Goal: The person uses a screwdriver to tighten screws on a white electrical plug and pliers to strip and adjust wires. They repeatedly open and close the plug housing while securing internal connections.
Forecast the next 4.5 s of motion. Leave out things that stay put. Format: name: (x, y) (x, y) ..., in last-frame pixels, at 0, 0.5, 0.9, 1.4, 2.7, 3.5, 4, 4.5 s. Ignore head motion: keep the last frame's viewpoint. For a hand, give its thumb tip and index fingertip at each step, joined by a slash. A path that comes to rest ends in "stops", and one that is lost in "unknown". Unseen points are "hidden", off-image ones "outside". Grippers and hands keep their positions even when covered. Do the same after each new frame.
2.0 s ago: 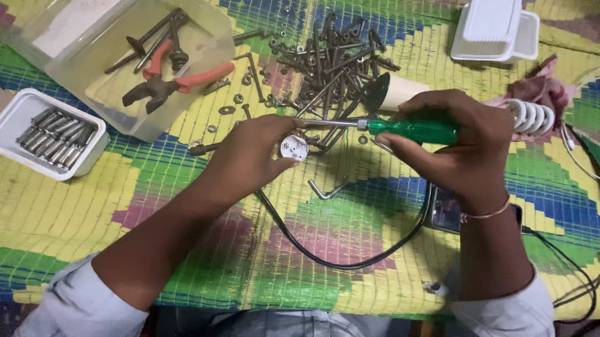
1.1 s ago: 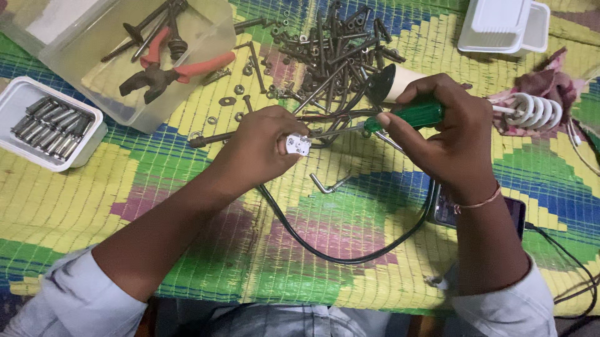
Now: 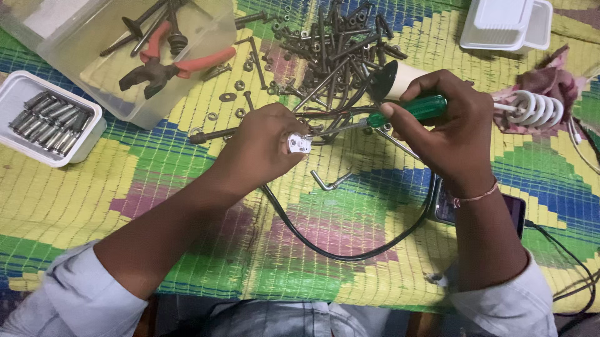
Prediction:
green-handled screwdriver: (379, 119) (375, 122) (374, 123) (368, 122) (361, 133) (366, 139) (368, 141) (398, 151)
left hand: (301, 158)/(304, 134) (302, 155)/(302, 132) (299, 155)/(300, 133) (300, 156)/(303, 134) (295, 155)/(297, 130) (296, 156)/(293, 133) (301, 156)/(306, 113) (301, 170)/(301, 133)
right hand: (386, 104)/(404, 99) (384, 100)/(401, 91) (378, 112)/(380, 102) (374, 120)/(392, 70) (367, 134)/(368, 108) (366, 153)/(363, 108) (361, 152)/(373, 126) (397, 162)/(395, 144)

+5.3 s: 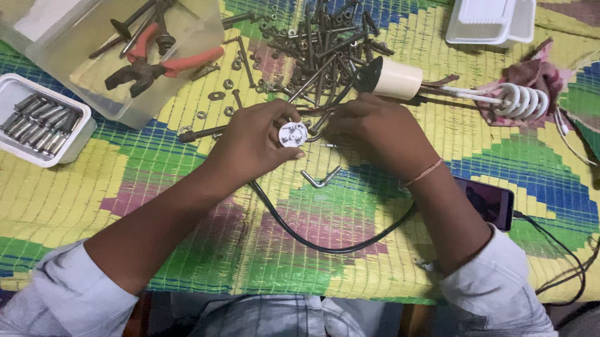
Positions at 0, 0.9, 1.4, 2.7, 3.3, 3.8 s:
white round electrical plug: (292, 135) (302, 139) (293, 108) (294, 104) (309, 129) (306, 128)
left hand: (298, 157)/(295, 124) (303, 161)/(307, 126) (301, 134)/(287, 87) (295, 124)/(294, 83) (306, 152)/(305, 114) (308, 151)/(302, 114)
right hand: (337, 142)/(330, 132) (335, 132)/(332, 122) (345, 118)/(344, 95) (320, 135)/(324, 125) (331, 132)/(335, 127) (329, 143)/(334, 141)

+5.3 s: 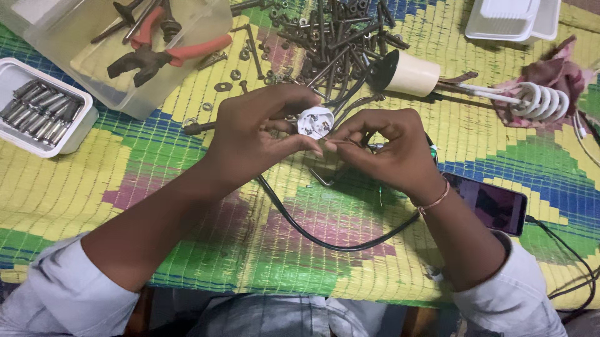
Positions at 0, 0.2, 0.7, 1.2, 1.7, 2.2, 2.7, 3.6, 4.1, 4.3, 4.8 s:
white round electrical plug: (315, 123) (316, 124) (321, 126) (324, 128) (324, 128) (325, 130) (325, 130) (326, 133) (310, 145) (306, 160) (306, 160)
left hand: (317, 146)/(316, 96) (319, 148)/(316, 100) (314, 144)/(310, 106) (312, 147)/(308, 111) (313, 148)/(308, 111) (318, 153)/(312, 115) (317, 151)/(313, 113) (315, 153)/(314, 116) (316, 150)/(315, 121) (318, 152)/(319, 132) (310, 137)/(317, 125)
right hand: (336, 148)/(333, 142) (336, 149)/(334, 143) (331, 151)/(333, 146) (333, 155)/(334, 150) (334, 155)/(335, 152) (333, 157)/(334, 154) (331, 154)/(336, 154) (331, 156)/(336, 153) (338, 150)/(342, 144) (336, 149)/(339, 143) (340, 146)/(344, 142)

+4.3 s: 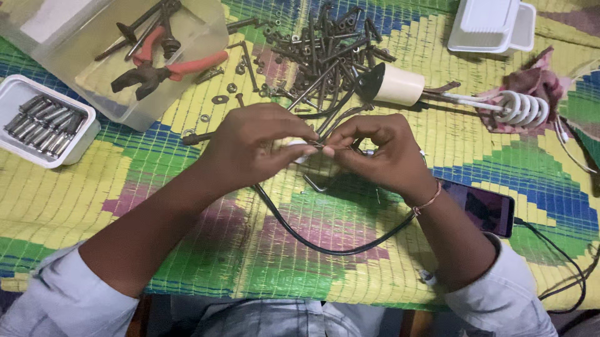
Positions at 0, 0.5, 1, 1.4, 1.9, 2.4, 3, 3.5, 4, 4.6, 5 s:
red-handled pliers: (159, 70) (159, 70) (159, 70) (159, 70) (159, 70) (197, 71) hidden (526, 71) (400, 106) (387, 134) (375, 139)
black power cord: (341, 253) (341, 252) (342, 254) (342, 255) (346, 251) (378, 252) (381, 248) (374, 270) (372, 278) stops
left hand: (311, 156)/(312, 137) (303, 142)/(309, 130) (310, 138)/(316, 128) (311, 136)/(317, 126) (299, 90)/(312, 93) (370, 190)/(374, 179) (376, 190)/(385, 183) (375, 181)/(373, 178) (345, 139)/(345, 134) (338, 130)/(345, 119) (334, 127)/(340, 113)
right hand: (329, 153)/(331, 147) (332, 150)/(335, 146) (334, 140)/(338, 127) (324, 137)/(333, 127) (402, 99)/(396, 91) (227, 75)/(242, 58) (345, 25)/outside (451, 146)/(447, 105) (395, 143)/(380, 123) (397, 192)/(371, 145) (383, 191)/(363, 145)

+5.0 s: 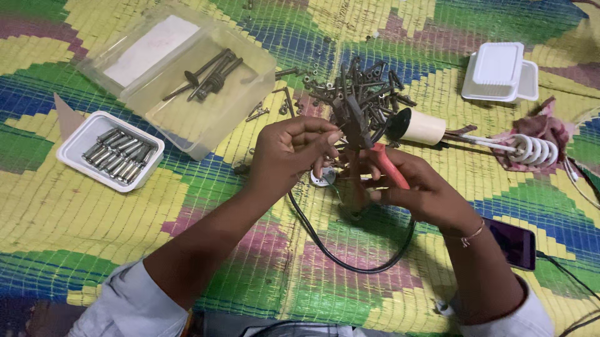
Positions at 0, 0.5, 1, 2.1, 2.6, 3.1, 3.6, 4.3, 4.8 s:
red-handled pliers: (363, 145) (362, 147) (361, 144) (358, 148) (357, 149) (356, 156) (352, 158) (350, 161) (399, 130)
left hand: (332, 140)/(337, 131) (334, 142)/(337, 132) (333, 141)/(337, 137) (329, 134)/(334, 131) (325, 135)/(331, 135) (331, 145)/(335, 146) (326, 144)/(331, 144) (325, 150)/(331, 151) (322, 151)/(328, 150)
right hand: (375, 196)/(357, 157) (361, 196)/(356, 166) (357, 172)/(365, 158) (354, 173)/(360, 159) (350, 172)/(362, 149) (347, 173)/(344, 166) (328, 176)/(336, 171) (338, 176)/(338, 167) (384, 139)/(376, 155)

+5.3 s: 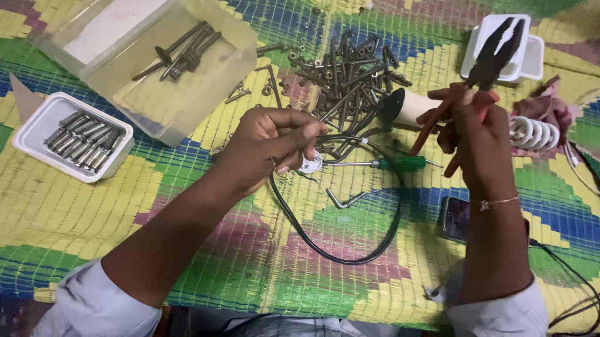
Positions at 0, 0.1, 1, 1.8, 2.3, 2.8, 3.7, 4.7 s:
white round electrical plug: (310, 162) (310, 162) (310, 162) (310, 162) (305, 164) (301, 165) (312, 145) (316, 129)
red-handled pliers: (473, 91) (475, 90) (479, 94) (446, 117) (437, 121) stops
black power cord: (350, 262) (349, 262) (349, 262) (349, 264) (346, 260) (340, 263) (360, 267) (362, 263)
left hand: (310, 127)/(322, 128) (310, 128)/(323, 129) (309, 128)/(319, 132) (300, 118)/(305, 119) (326, 156)/(326, 156) (304, 173)/(309, 143) (319, 158)/(312, 136) (294, 124)/(317, 126)
right hand: (463, 89)/(433, 100) (468, 92)/(438, 103) (486, 84)/(451, 101) (430, 138)/(449, 125) (328, 174)/(328, 156) (494, 181)/(475, 183) (325, 177)/(326, 169) (336, 178)/(343, 177)

